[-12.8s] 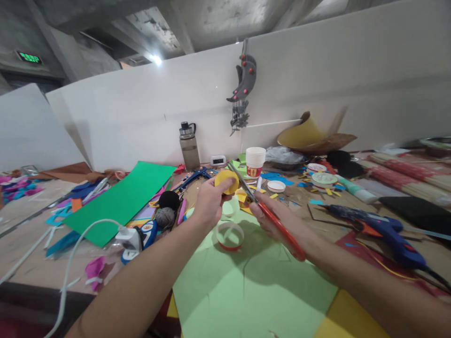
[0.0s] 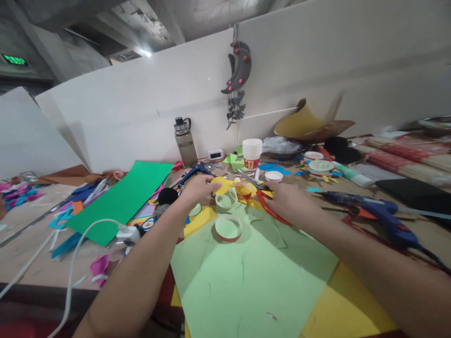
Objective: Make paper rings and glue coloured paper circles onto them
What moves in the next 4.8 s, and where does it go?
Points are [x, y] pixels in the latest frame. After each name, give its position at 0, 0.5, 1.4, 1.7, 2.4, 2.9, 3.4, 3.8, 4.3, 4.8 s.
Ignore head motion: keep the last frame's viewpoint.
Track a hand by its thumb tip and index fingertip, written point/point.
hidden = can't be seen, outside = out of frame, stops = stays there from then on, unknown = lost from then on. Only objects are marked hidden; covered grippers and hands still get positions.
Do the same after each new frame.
red-handled scissors: [259, 191] [264, 191] [276, 167] [310, 155] [307, 153] [305, 152] [298, 155] [285, 162] [283, 165] [281, 170]
yellow paper circle: [222, 185] [230, 182] [217, 195] [221, 187] [219, 198] stops
yellow paper piece with attached ring: [244, 190] [244, 190] [244, 190] [244, 190] [244, 190] [244, 192] [246, 187] [238, 175] [246, 175] [238, 190]
left hand: [224, 186]/[218, 189] [228, 179]/[226, 182] [221, 192]/[215, 195] [224, 183]/[216, 189] [225, 194]/[215, 201] [227, 188]/[228, 185] [234, 186]/[231, 185] [226, 180]/[221, 180] [232, 183]/[229, 182] [229, 225]/[223, 220]
right hand: [259, 194]/[264, 191] [268, 196]/[269, 187] [266, 167]/[267, 171] [288, 156]/[293, 160] unknown

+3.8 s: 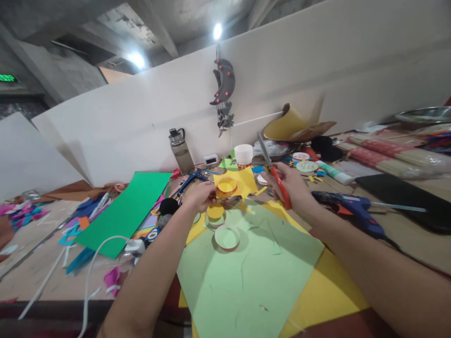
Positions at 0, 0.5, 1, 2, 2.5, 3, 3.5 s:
red-handled scissors: [272, 170] [270, 172] [269, 177] [281, 166] [263, 175] [264, 176] [266, 177]
light green paper piece with attached ring: [228, 238] [228, 238] [228, 240] [233, 203] [235, 185] [236, 182] [214, 148]
left hand: [222, 188]/[217, 188] [227, 191]/[225, 189] [227, 230]/[222, 225] [226, 189]/[223, 188] [232, 171]/[224, 169] [231, 175]/[234, 179] [205, 151]/[208, 149]
right hand: [258, 174]/[264, 169] [256, 176]/[263, 174] [255, 179]/[262, 177] [270, 160]/[273, 167] [249, 184]/[255, 172] unknown

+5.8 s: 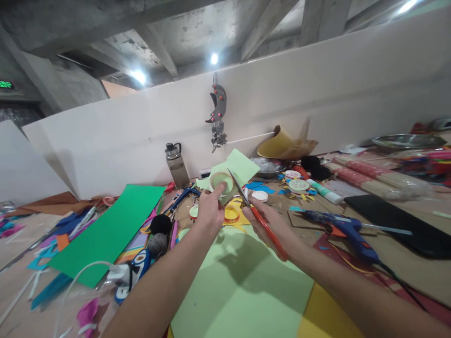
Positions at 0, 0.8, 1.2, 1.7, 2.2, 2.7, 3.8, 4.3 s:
right hand: [240, 209]/[241, 211] [239, 213]/[242, 214] [240, 212]/[246, 216] [240, 212]/[247, 218] [241, 210]/[242, 214] [241, 210]/[242, 214] [240, 213]/[244, 217] [240, 216]/[248, 220]

